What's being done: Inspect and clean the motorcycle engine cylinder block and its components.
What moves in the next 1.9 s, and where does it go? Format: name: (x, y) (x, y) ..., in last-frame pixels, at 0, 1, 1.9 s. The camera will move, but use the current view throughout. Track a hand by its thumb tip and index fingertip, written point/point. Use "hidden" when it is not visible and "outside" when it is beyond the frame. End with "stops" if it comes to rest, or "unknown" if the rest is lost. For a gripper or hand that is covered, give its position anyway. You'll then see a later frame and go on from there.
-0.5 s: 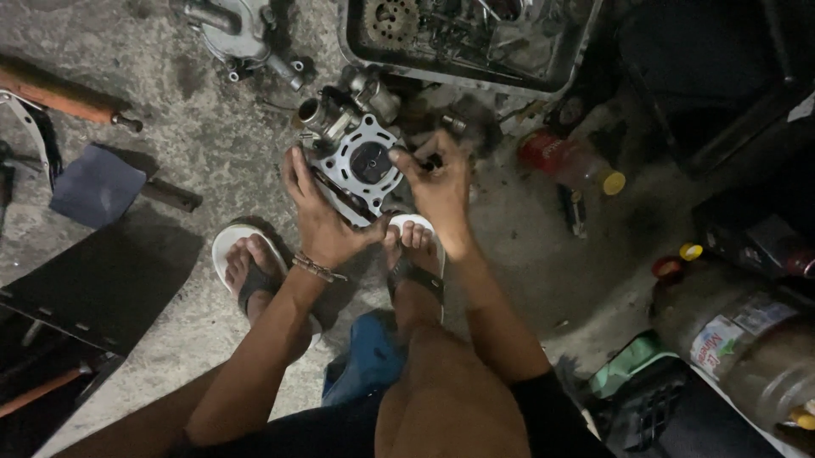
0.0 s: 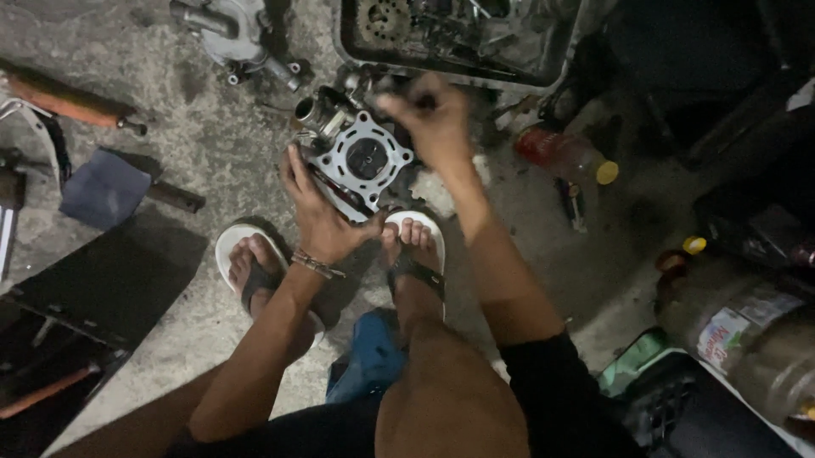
small white rag: (437, 191) (437, 191) (437, 174)
right hand: (382, 106)/(414, 113) (400, 160)/(431, 153) (391, 168)/(419, 174)

